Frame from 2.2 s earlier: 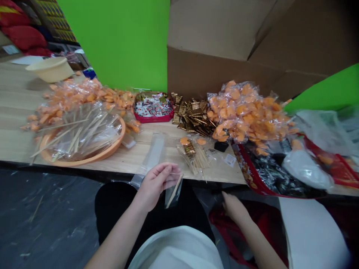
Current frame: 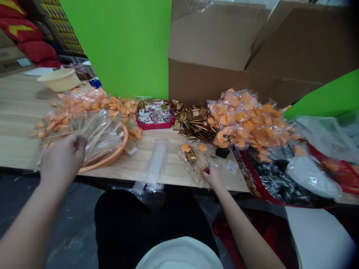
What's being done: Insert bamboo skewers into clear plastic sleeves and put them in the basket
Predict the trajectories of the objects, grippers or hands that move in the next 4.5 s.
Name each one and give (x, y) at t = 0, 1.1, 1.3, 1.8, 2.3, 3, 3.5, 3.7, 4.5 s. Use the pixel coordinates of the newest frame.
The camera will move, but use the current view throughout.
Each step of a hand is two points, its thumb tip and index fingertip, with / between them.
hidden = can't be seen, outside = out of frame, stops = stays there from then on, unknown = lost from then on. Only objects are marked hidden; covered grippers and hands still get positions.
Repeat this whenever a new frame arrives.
clear sleeve with bamboo skewers: (85, 134) (79, 142) stops
pair of bamboo skewers: (202, 166) (193, 203) (197, 164) (182, 175) (178, 171) (187, 170) (212, 169) (226, 158) (164, 211)
clear plastic sleeve: hidden hidden hidden (157, 160) (165, 164) (157, 162) (169, 181) (174, 192) (166, 211)
left hand: (92, 145)/(92, 140) (195, 210)/(197, 209) (170, 178)/(173, 175) (156, 168)/(160, 165) (166, 159)/(164, 155) (161, 156)/(158, 148) (175, 174)/(175, 169) (182, 184)/(182, 178) (185, 190)/(187, 188)
right hand: (204, 172)/(204, 173) (195, 189)/(191, 191) (195, 169)/(191, 171) (174, 162)/(174, 168) (170, 163)/(172, 169) (179, 161)/(181, 167) (210, 164)/(201, 168) (227, 152)/(216, 161) (181, 184)/(172, 169)

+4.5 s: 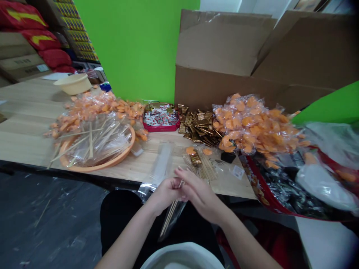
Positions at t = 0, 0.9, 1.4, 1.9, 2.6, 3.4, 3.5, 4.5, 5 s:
pair of bamboo skewers: (171, 211) (184, 196) (183, 199) (181, 201) (183, 231) (180, 213) (186, 199) (103, 140) (103, 140)
clear plastic sleeve: (173, 211) (185, 196) (191, 194) (180, 195) (185, 225) (180, 212) (186, 199) (102, 140) (102, 140)
pair of bamboo skewers: hidden hidden hidden hidden hidden hidden hidden (206, 165) (209, 178)
left hand: (192, 191)/(193, 190) (188, 187)/(192, 185) (188, 189)/(193, 193) (178, 177)/(180, 177) (187, 188)/(188, 185) (189, 193)/(186, 180) (177, 199)/(180, 198) (166, 176)/(164, 166) (189, 191)/(192, 191)
right hand: (188, 185)/(179, 170) (192, 189)/(187, 182) (199, 182)/(194, 182) unknown

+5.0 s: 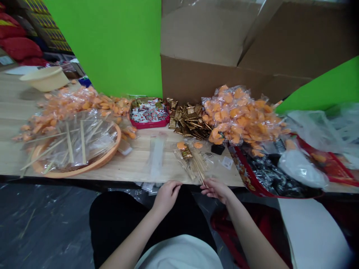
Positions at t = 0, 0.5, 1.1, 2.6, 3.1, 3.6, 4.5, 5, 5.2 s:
pair of bamboo skewers: (199, 172) (195, 196) (193, 198) (214, 155) (198, 165) (188, 169) (163, 213) (178, 206) (183, 203)
clear plastic sleeve: hidden hidden (155, 160) (169, 192) (173, 201) (174, 196) (169, 211) (173, 188) (174, 197)
left hand: (179, 187)/(183, 186) (201, 195)/(204, 197) (154, 160)/(156, 158) (177, 196)/(173, 186) (179, 198)/(179, 190) (181, 191)/(177, 185) (171, 181)/(175, 179) (172, 185)/(179, 180) (174, 184)/(179, 183)
right hand: (203, 180)/(203, 183) (200, 215)/(200, 222) (189, 175)/(185, 182) (213, 149)/(203, 164) (193, 157)/(190, 172) (204, 154)/(203, 137) (184, 179)/(183, 173) (178, 181)/(173, 180) (191, 173)/(187, 172)

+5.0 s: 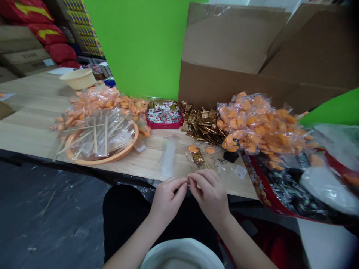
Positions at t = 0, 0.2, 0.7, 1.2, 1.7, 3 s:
pair of bamboo skewers: (191, 205) (197, 203) (210, 200) (198, 216) (183, 220) (197, 224)
clear plastic sleeve: (188, 187) (188, 196) (210, 203) (202, 220) (183, 220) (203, 222)
left hand: (187, 184)/(194, 180) (189, 183)/(193, 183) (213, 223)/(213, 177) (210, 204)/(216, 209) (198, 184)/(203, 191) (200, 187)/(200, 188)
right hand: (193, 181)/(189, 179) (206, 175)/(202, 174) (228, 193)/(227, 199) (254, 180)/(254, 189) (230, 203)/(227, 200) (208, 186)/(202, 180)

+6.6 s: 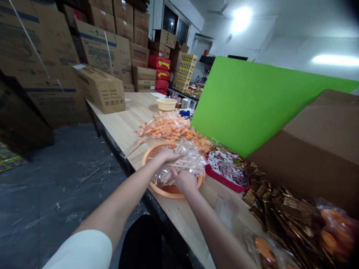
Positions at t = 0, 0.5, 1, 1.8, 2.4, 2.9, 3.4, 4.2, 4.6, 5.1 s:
right hand: (173, 170)/(179, 177) (180, 175)/(182, 181) (183, 175)/(184, 180) (178, 181)/(176, 180) (198, 196)/(196, 187) unknown

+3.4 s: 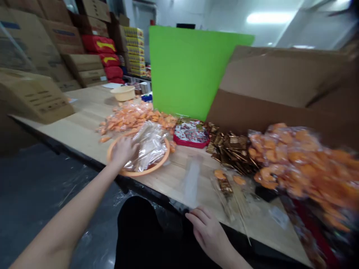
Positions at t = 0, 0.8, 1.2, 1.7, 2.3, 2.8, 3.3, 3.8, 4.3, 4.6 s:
orange plastic basket: (146, 156) (138, 152) stops
pair of bamboo skewers: hidden (239, 203) (247, 210) (277, 250) (236, 215) (218, 199) (251, 222) (211, 201) (200, 189) (198, 231)
clear plastic sleeve: hidden hidden hidden hidden hidden hidden hidden (191, 185) (189, 187) (187, 214)
stack of clear plastic sleeves: (192, 181) (192, 181) (192, 181) (192, 181) (192, 181) (192, 181) (192, 181) (191, 184) (191, 183) (199, 174)
right hand: (202, 223)/(189, 215) (240, 205)/(240, 208) (249, 213)/(248, 217) (269, 233)/(265, 239) (263, 242)/(254, 248) (265, 218)/(260, 206) (244, 200)/(234, 201) (203, 185)/(198, 185) (198, 190)/(193, 183) (200, 220)/(196, 210)

